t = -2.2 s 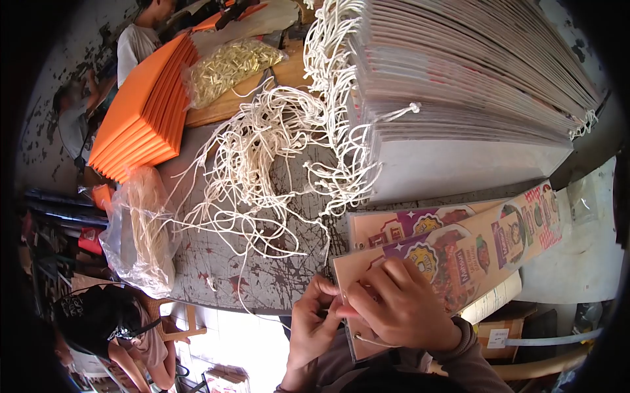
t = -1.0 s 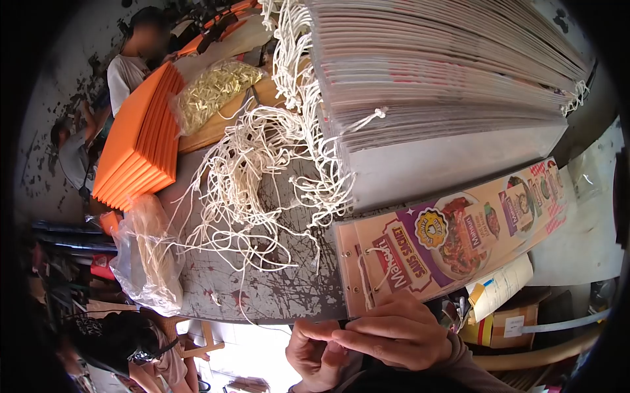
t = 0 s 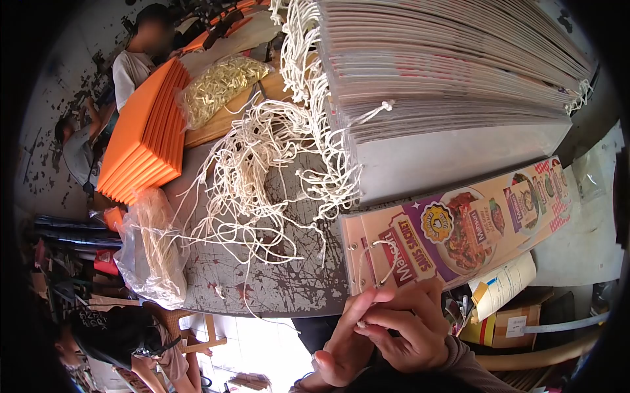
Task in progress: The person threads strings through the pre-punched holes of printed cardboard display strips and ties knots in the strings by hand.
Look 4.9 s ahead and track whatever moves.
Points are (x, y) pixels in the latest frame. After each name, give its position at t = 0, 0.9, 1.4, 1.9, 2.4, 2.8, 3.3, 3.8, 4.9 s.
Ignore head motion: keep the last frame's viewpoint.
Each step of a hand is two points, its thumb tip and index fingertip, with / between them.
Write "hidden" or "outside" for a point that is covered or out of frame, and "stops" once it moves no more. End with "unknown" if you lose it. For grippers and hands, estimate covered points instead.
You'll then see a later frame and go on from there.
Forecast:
printed cardboard display strip: (467, 233) (468, 236) (466, 236) (464, 232) (464, 230) (464, 232) (464, 231) (464, 231) (464, 199)
white string: (369, 265) (354, 282) (357, 296) (341, 301) (358, 285) (339, 284) (345, 288) (338, 296) (312, 265)
left hand: (304, 355)/(369, 287) (304, 325)/(351, 320) (352, 315)/(356, 300) (337, 301)/(339, 296) (353, 291)/(348, 284) (340, 289)/(330, 287) (351, 296)/(330, 277) (326, 304)/(316, 302) (287, 275)/(279, 270)
right hand: (354, 327)/(364, 311) (340, 355)/(336, 356) (356, 302)/(359, 289) (346, 306)/(344, 291) (356, 297)/(363, 285) (349, 300)/(344, 284) (359, 290)/(355, 273) (362, 285)/(368, 285) (466, 233)/(479, 214)

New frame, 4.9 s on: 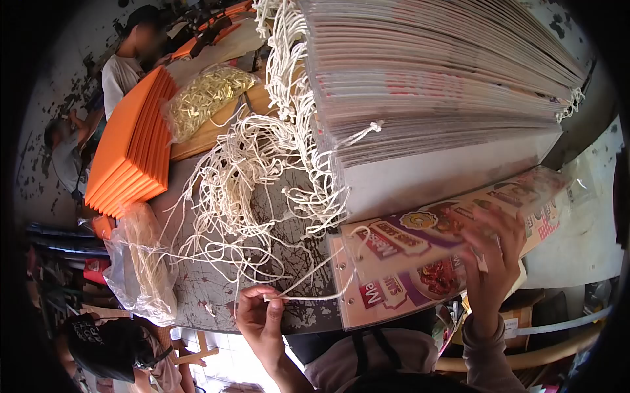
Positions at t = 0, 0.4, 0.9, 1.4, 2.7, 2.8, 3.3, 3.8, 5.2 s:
printed cardboard display strip: (453, 218) (447, 182) stops
printed cardboard display strip: (448, 267) (448, 267) (448, 267) (448, 267) (448, 267) (448, 267) (451, 246) (455, 248) (456, 257)
white string: (300, 287) (327, 257) stops
white string: (236, 298) (236, 298) (236, 298) hidden (514, 277) (458, 275) (455, 288) (456, 306) (358, 316)
left hand: (276, 297)/(268, 291) (269, 294)/(250, 281) (311, 310)/(304, 303) (260, 351)/(263, 335) (329, 325)/(332, 311) (328, 325)/(330, 311) (350, 337)/(342, 314) (335, 327)/(337, 324) (353, 322)/(355, 308)
right hand: (455, 253)/(468, 234) (446, 206)/(462, 188) (453, 229)/(466, 206) (481, 273)/(481, 267) (554, 248)/(569, 225) (508, 252)/(518, 228) (451, 256)/(444, 244) (451, 256)/(442, 243) (381, 321)/(368, 311)

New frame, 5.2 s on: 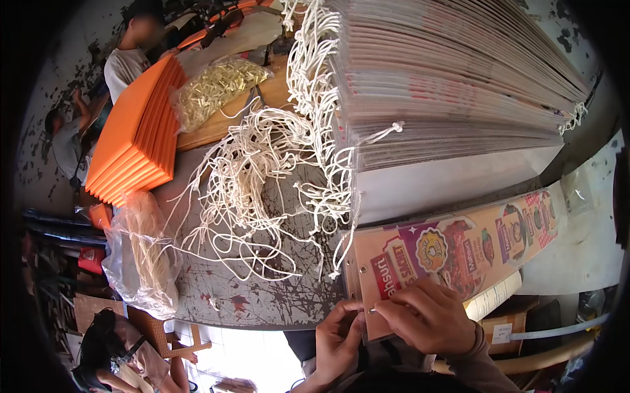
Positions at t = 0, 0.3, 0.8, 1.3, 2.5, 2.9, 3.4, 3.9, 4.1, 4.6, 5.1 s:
white string: (376, 309) (375, 308) (368, 311) (379, 315) (440, 304) (423, 322) (384, 328) stops
left hand: (363, 318)/(365, 303) (362, 316)/(365, 300) (363, 317)/(365, 301) (358, 330)/(359, 323) (358, 300)/(353, 287) (350, 298)/(349, 280) (350, 297)/(355, 282) (351, 298)/(351, 281) (351, 298)/(351, 281) (351, 297)/(351, 280) (346, 294)/(347, 288)
right hand: (392, 317)/(382, 305) (386, 319)/(381, 299) (368, 320)/(378, 303) (378, 339)/(387, 293) (549, 240)/(536, 270) (451, 287)/(448, 278) (383, 302)/(379, 290) (380, 304)/(375, 292) (385, 312)/(377, 289) (385, 306)/(378, 285) (366, 305)/(374, 287)

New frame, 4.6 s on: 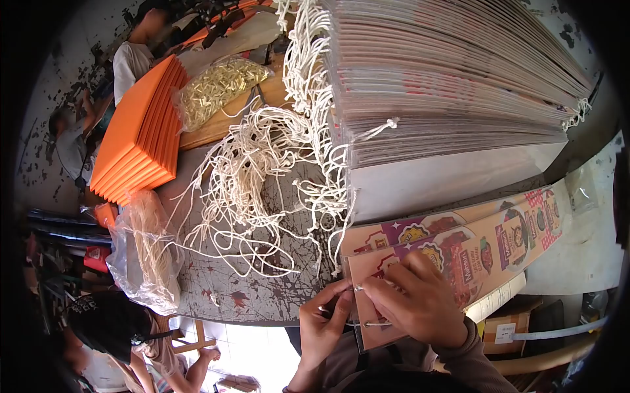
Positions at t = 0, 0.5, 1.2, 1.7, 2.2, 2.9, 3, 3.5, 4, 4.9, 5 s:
printed cardboard display strip: (463, 263) (462, 263) (453, 257) (449, 259) stops
white string: (376, 323) (378, 327) (328, 297) (335, 281) (332, 279) (316, 305) (321, 320) (330, 314) (317, 314) (309, 306) (307, 305)
left hand: (348, 294)/(348, 277) (343, 291)/(344, 285) (320, 337)/(312, 333) (319, 353)/(347, 331) (289, 378)/(350, 315) (283, 338)/(316, 337) (319, 347)/(325, 337) (325, 325)/(334, 322) (316, 315)/(301, 303) (293, 307)/(285, 306) (293, 306)/(282, 305)
right hand: (381, 303)/(373, 282) (361, 302)/(369, 284) (353, 342)/(344, 308) (347, 348)/(350, 336) (331, 354)/(338, 343) (326, 356)/(326, 355) (323, 340)/(326, 338) (334, 319)/(337, 309) (324, 320)/(323, 308) (323, 316)/(319, 300) (324, 313)/(320, 296)

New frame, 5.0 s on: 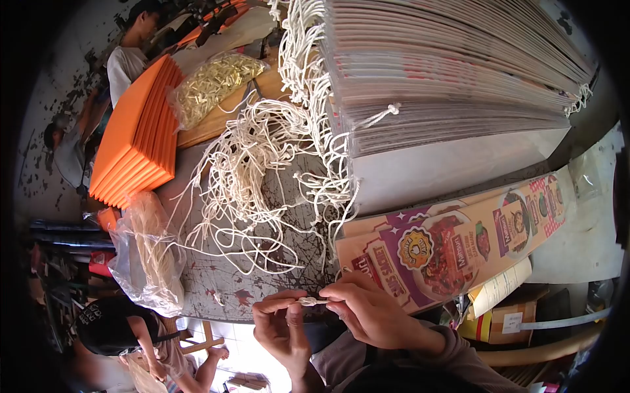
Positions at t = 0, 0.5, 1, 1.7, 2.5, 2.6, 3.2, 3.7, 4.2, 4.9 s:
printed cardboard display strip: (457, 252) (458, 251) (464, 266) (452, 282) (473, 171) (472, 167) (467, 171) stops
printed cardboard display strip: (443, 208) (443, 208) (443, 208) (443, 208) (443, 208) (443, 208) (443, 208) (464, 242) (468, 246) (469, 246)
white string: (312, 302) (311, 318) (301, 343) (260, 346) (350, 234) stops
white string: hidden hidden hidden hidden hidden hidden hidden hidden (259, 260) (288, 278)
left hand: (298, 303)/(287, 303) (306, 327)/(290, 321) (243, 374)/(242, 351) (222, 362)/(214, 351) (372, 365)/(368, 306) outside/(415, 341) outside/(409, 381) (359, 358)/(347, 297) (289, 284)/(280, 274) (324, 309)/(322, 313)
right hand: (331, 309)/(326, 292) (325, 318)/(319, 297) (386, 355)/(388, 311) (422, 327)/(430, 283) (486, 190)/(507, 153) (475, 205)/(494, 164) (455, 260)/(463, 209) (490, 249)/(485, 212) (480, 261)/(484, 235) (391, 344)/(393, 322)

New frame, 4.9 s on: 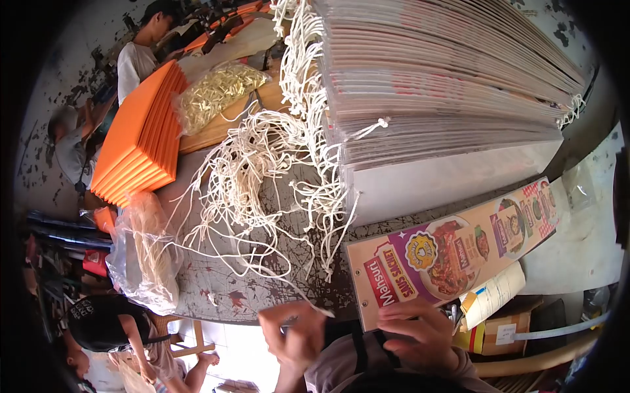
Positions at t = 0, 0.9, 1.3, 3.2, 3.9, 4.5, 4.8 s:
white string: (281, 278) (354, 294) (469, 314) (370, 305) (365, 310) (385, 315) (435, 292)
left hand: (314, 310)/(311, 313) (330, 317)/(317, 301) (351, 328)/(351, 314) (360, 315)/(369, 303) (358, 312)/(365, 302) (345, 316)/(345, 308) (345, 309)/(347, 302)
right hand: (378, 345)/(380, 323) (549, 313)/(539, 323) (488, 305)/(481, 303) (389, 320)/(381, 301) (373, 322)/(376, 303) (405, 334)/(414, 321) (530, 245)/(513, 273)

